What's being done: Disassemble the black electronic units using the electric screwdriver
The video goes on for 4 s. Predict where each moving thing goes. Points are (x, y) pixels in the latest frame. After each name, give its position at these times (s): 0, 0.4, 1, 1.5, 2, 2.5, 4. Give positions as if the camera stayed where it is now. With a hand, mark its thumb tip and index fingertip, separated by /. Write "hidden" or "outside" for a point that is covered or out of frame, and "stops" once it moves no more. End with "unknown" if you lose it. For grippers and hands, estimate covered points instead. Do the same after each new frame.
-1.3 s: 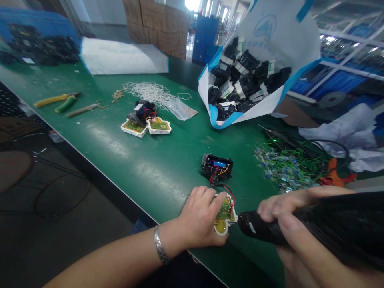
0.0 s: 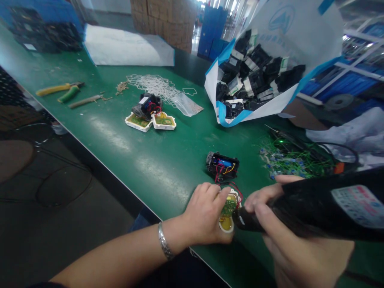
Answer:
black electric screwdriver: hidden hidden (279, 183) (272, 191) (273, 191) (275, 194) (271, 195)
black electronic unit with wired white circuit tray: (226, 192) (228, 193) (221, 184) (224, 186) (224, 186) (228, 191) (170, 135)
left hand: (230, 229)/(231, 193) (229, 230)/(234, 197) (239, 251)/(234, 249) (234, 238)/(230, 241) (140, 89)/(139, 87) (234, 190)/(242, 168) (232, 105)/(227, 105)

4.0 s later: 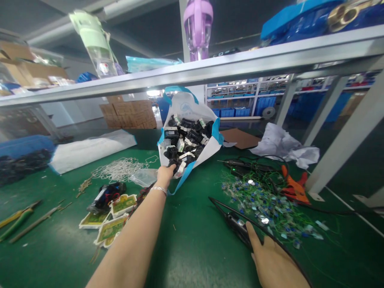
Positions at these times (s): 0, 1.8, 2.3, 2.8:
black electric screwdriver: (243, 233) hidden (242, 194) (216, 227)
left hand: (177, 162)/(174, 163) (208, 257)/(205, 233) (208, 257)/(206, 234) (202, 251)/(208, 230)

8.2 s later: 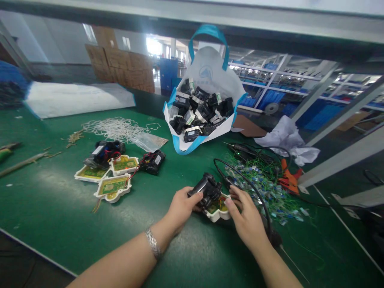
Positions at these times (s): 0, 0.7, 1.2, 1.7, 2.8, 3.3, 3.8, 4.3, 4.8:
black electric screwdriver: (255, 212) (255, 212) (241, 197) (311, 167) (290, 172) (296, 165) (296, 175) (287, 179) (269, 160)
black electronic unit with wired white circuit tray: (210, 197) (203, 201) (201, 203) (203, 210) (203, 213) (203, 211) (203, 214) (203, 213) (202, 208)
left hand: (202, 192)/(200, 194) (189, 181)/(194, 187) (188, 180)/(193, 185) (193, 183)/(196, 190) (197, 184)/(197, 193) (198, 184)/(196, 191) (194, 184)/(197, 192) (197, 184)/(196, 194) (193, 182)/(193, 187)
right hand: (229, 198)/(230, 186) (221, 208)/(219, 198) (245, 207)/(248, 193) (295, 169)/(313, 151) (272, 163)/(293, 154) (276, 162)/(293, 159) (278, 167)/(305, 156) (263, 169)/(289, 158) (249, 167)/(261, 160)

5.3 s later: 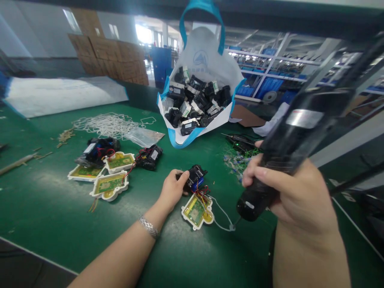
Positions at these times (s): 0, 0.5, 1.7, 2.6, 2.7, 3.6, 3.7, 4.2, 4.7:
black electric screwdriver: (288, 152) (334, 177) (265, 213) stops
black electronic unit with wired white circuit tray: (197, 198) (198, 197) (198, 198) (201, 189) (200, 186) (203, 178) (203, 179) (198, 171) (188, 165)
thin white rubber gasket: (222, 216) (209, 198) (206, 213) (208, 210) (208, 209) (215, 195) (216, 194) (220, 186) (213, 186)
left hand: (189, 171)/(186, 175) (188, 172)/(189, 176) (198, 214)/(194, 217) (202, 215)/(192, 207) (202, 209)/(193, 205) (199, 195)/(200, 189) (198, 193)/(197, 185) (196, 182)/(192, 179) (175, 166)/(176, 172)
right hand: (257, 167)/(262, 147) (280, 175)/(288, 173) (217, 217)/(217, 221) (212, 209)/(215, 211) (214, 212)/(212, 212) (220, 205)/(214, 192) (220, 205)/(215, 193) (234, 196)/(230, 196) (229, 197)/(223, 198)

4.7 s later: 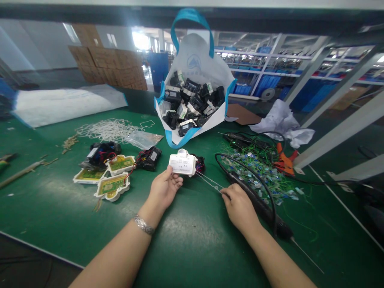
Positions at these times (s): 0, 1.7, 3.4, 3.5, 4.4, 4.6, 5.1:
black electric screwdriver: (259, 205) (259, 205) (259, 205) (259, 205) (298, 164) (263, 158) (246, 159)
black electronic unit with wired white circuit tray: (185, 164) (204, 189) (205, 190) (204, 190) (206, 194) stops
left hand: (172, 166)/(174, 171) (134, 136)/(140, 138) (208, 203)/(206, 195) (213, 216)/(205, 196) (213, 224)/(207, 198) (214, 217)/(207, 201) (214, 217)/(208, 200)
right hand: (226, 193)/(220, 194) (224, 203)/(226, 192) unknown

